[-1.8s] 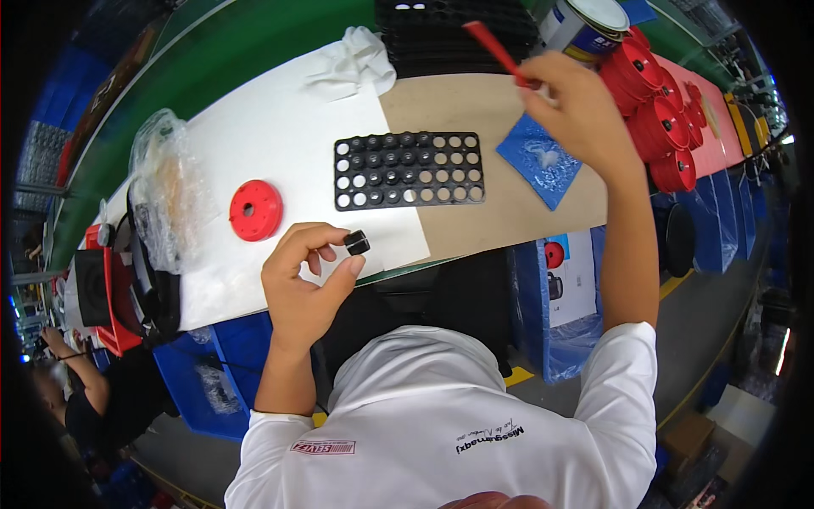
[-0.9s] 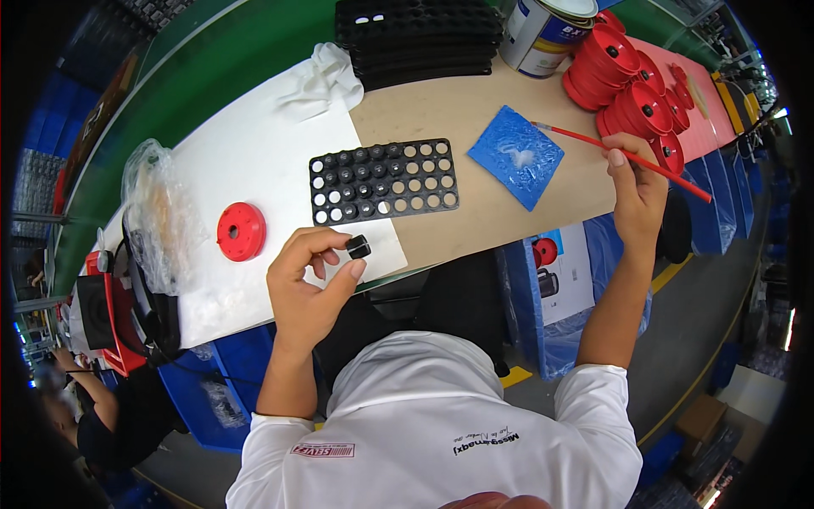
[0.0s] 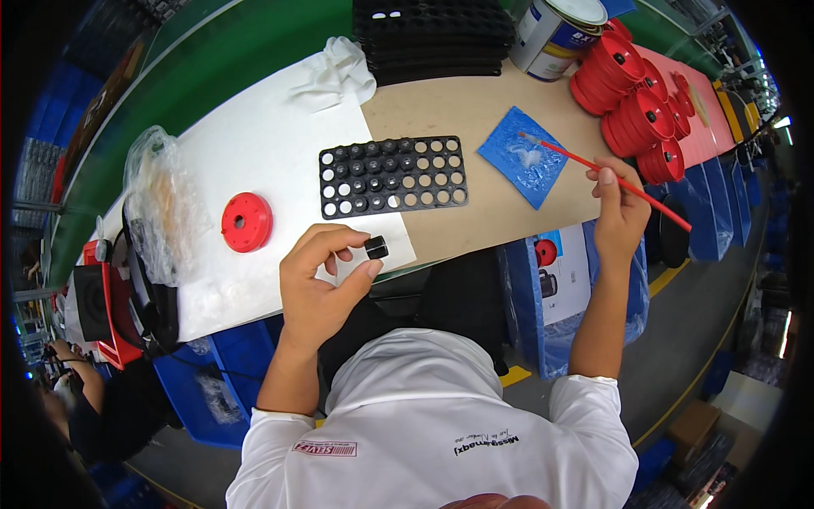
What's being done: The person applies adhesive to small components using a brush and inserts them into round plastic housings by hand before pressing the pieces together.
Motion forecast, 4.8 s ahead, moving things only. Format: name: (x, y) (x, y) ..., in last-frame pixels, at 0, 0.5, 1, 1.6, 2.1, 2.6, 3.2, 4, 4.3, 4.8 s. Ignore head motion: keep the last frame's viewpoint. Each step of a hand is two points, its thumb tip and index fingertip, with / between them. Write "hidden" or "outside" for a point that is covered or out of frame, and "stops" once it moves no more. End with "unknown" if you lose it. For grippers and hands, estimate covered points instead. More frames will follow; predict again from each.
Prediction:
red-handled brush: (603, 172) (600, 201) (574, 235) (594, 234) (611, 179) (602, 155) (590, 150) (619, 149) (613, 150) (592, 171)
small black cylindrical component: (375, 247) (427, 247) (470, 217) (489, 196) (488, 194) (490, 195) (491, 194) (495, 179) (461, 167) (412, 199)
left hand: (372, 265)/(363, 239) (409, 254)/(410, 227) (452, 230)/(456, 205) (480, 204)/(483, 186) (480, 202)/(481, 184) (484, 201)/(482, 177) (485, 199)/(481, 176) (486, 192)/(486, 172) (444, 183)/(448, 158) (395, 218)/(396, 192)
right hand: (605, 170)/(598, 161) (606, 213)/(601, 201) (574, 247)/(574, 232) (596, 246)/(592, 232) (618, 178)/(605, 166) (613, 153)/(596, 147) (599, 153)/(586, 141) (641, 151)/(619, 140) (615, 150)/(607, 140) (575, 170)/(569, 162)

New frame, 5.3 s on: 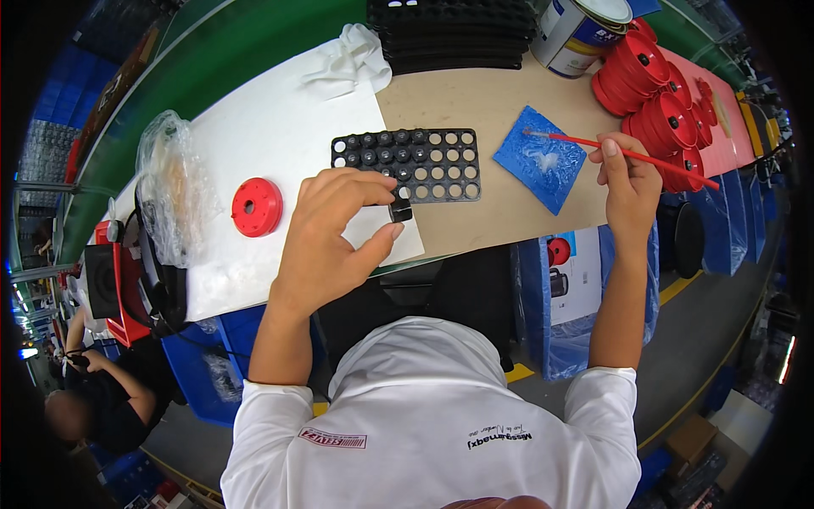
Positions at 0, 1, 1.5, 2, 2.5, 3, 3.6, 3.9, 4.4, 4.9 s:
red-handled brush: (619, 150) (635, 161) (637, 182) (573, 277) (566, 280) (560, 275) (559, 276) (557, 281) (564, 286) (537, 282)
small black cylindrical component: (401, 210) (382, 193) (410, 177) (436, 175) (440, 180) (436, 181) (431, 181) (431, 182) (402, 163) (410, 160)
left hand: (385, 230)/(383, 204) (375, 215)/(365, 187) (402, 199)/(391, 170) (424, 195)/(414, 169) (423, 194)/(421, 176) (420, 197)/(417, 179) (413, 198)/(412, 182) (412, 200)/(411, 185) (400, 187)/(385, 166) (389, 158)/(405, 173)
right hand: (608, 143)/(602, 140) (656, 174)/(644, 163) (652, 199)/(645, 183) (587, 322)/(598, 293) (580, 323)/(593, 295) (575, 308)/(579, 284) (575, 312)/(587, 285) (571, 311)/(579, 290) (576, 326)/(590, 297) (540, 320)/(558, 302)

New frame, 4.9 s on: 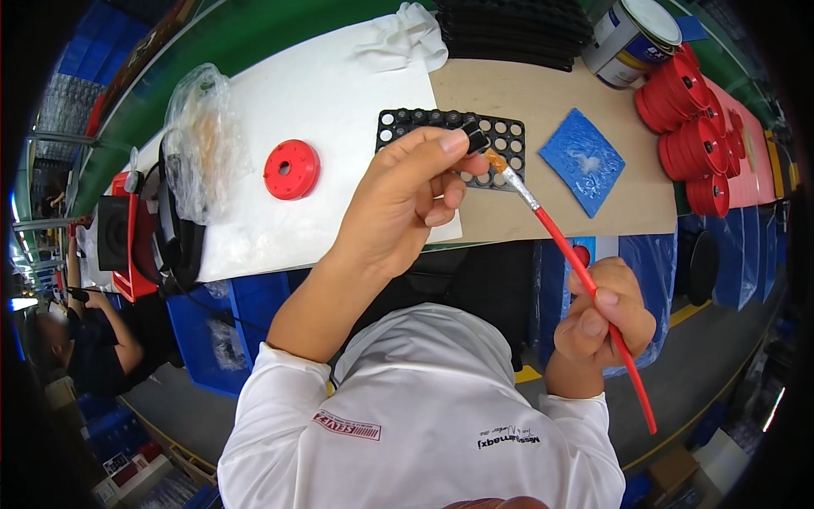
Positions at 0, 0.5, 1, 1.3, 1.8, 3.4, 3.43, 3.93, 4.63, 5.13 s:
red-handled brush: (584, 274) (577, 266) (583, 267) (574, 267) (648, 243) (639, 175) stops
small black cylindrical component: (473, 137) (473, 137) (473, 136) (471, 137) (466, 132) (363, 203) stops
round red plastic housing: (291, 169) (291, 169) (291, 169) (291, 169) (291, 169) (291, 169) (291, 169) (291, 169) (302, 165) (300, 196)
left hand: (452, 131)/(464, 150) (454, 134)/(469, 154) (453, 132)/(470, 151) (454, 135)/(467, 154) (443, 125)/(462, 150) (352, 216)/(357, 190) (347, 217)/(351, 186) (273, 217)/(249, 180) (317, 195)/(281, 135) (248, 204)/(304, 158)
right hand: (581, 312)/(600, 296) (576, 295)/(592, 280) (578, 306)/(599, 289) (571, 297)/(591, 280) (665, 286)/(674, 255) (524, 243)/(524, 217) (516, 242)/(517, 216) (381, 218)/(370, 199) (381, 203)/(372, 196) (382, 216)/(367, 191)

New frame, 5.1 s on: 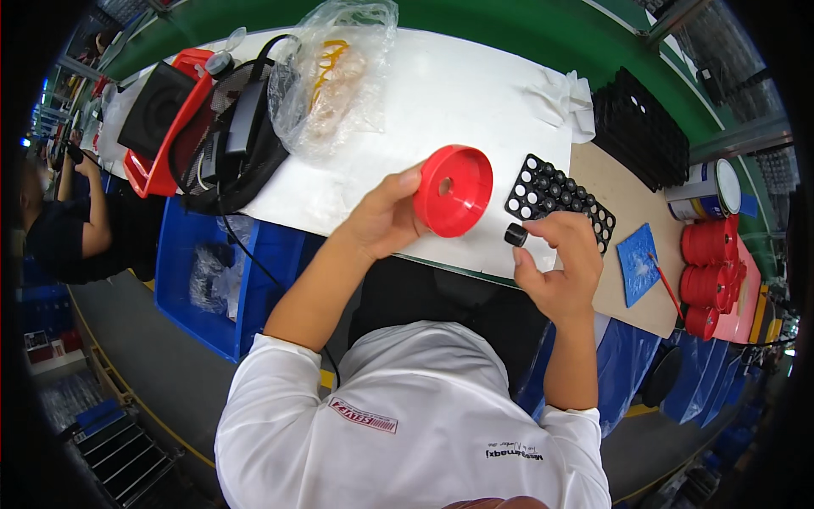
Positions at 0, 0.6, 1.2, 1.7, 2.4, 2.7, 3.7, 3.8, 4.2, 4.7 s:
small black cylindrical component: (515, 234) (491, 242) (492, 253) (489, 256) (484, 260) (482, 262) hidden hidden hidden hidden
round red plastic housing: (453, 191) (488, 242) (503, 262) (517, 270) (502, 265) (497, 259) (493, 267) (480, 269) (487, 302) (519, 305)
left hand: (421, 173)/(464, 157) (475, 236)/(505, 207) (483, 306)/(531, 226) (502, 311)/(556, 204) (491, 305)/(514, 191) (503, 311)/(486, 191) (469, 333)/(504, 210) (458, 337)/(481, 212) (456, 366)/(486, 254) (487, 342)/(543, 254)
right hand: (518, 247)/(529, 224) (498, 255)/(506, 235) (510, 251)/(494, 240) (523, 255)/(503, 228) (509, 252)/(490, 228) (496, 268)/(486, 240) (491, 279)/(487, 236) (474, 285)/(473, 239) (479, 300)/(478, 273) (532, 289)/(515, 265)

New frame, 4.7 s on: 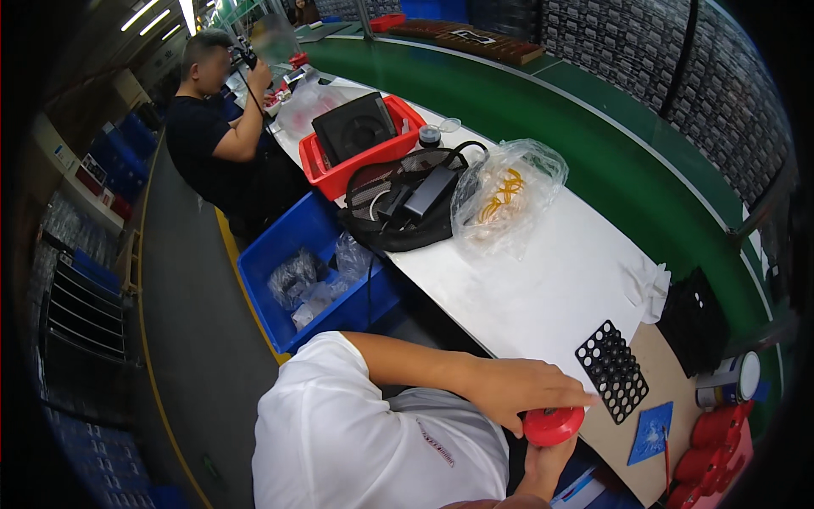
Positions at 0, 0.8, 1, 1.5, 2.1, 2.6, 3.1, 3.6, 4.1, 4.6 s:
round red plastic housing: (553, 424) (552, 409) (550, 401) (555, 415) (550, 413) (551, 413) (558, 414) (553, 413) (558, 413) (552, 418)
left hand: (519, 439)/(591, 386) (526, 420)/(594, 380) (526, 425)/(586, 372) (525, 423)/(597, 382) (521, 430)/(586, 390) (512, 438)/(595, 375) (525, 445)/(599, 374) (525, 447)/(589, 374) (525, 436)/(608, 372) (516, 424)/(586, 409)
right hand: (569, 414)/(563, 395) (562, 397)/(558, 380) (547, 399)/(549, 382) (566, 402)/(562, 381) (551, 412)/(552, 394) (546, 414)/(555, 387) (548, 416)/(560, 396) (538, 414)/(558, 390) (546, 411)/(548, 393) (546, 412)/(544, 395)

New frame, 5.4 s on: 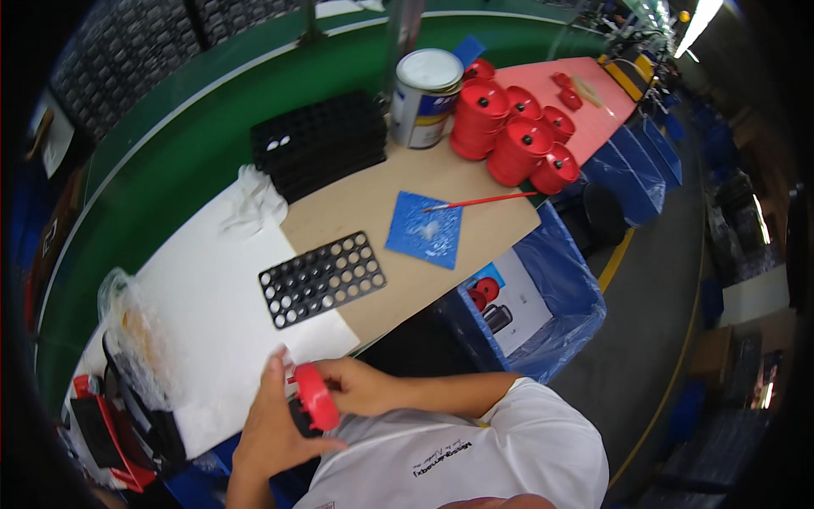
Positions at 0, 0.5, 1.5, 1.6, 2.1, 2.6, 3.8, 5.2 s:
small black cylindrical component: hidden hidden hidden (303, 389) (376, 297) (576, 163) (561, 149) hidden
round red plastic housing: (315, 397) (325, 402) (328, 397) (302, 389) (377, 297) (580, 164) (562, 149) hidden
left hand: (339, 432)/(277, 358) (341, 436)/(294, 371) (332, 427)/(316, 378) (329, 431)/(267, 346) (319, 402)/(308, 322) (340, 395)/(330, 349) (382, 413)/(380, 384) (437, 400)/(421, 347)
right hand: (312, 400)/(302, 397) (315, 392)/(310, 405) (330, 390)/(332, 398) (334, 395)/(327, 366) (388, 345)/(413, 253) (568, 167)/(603, 162) (530, 269)/(537, 262) (502, 337)/(505, 325)

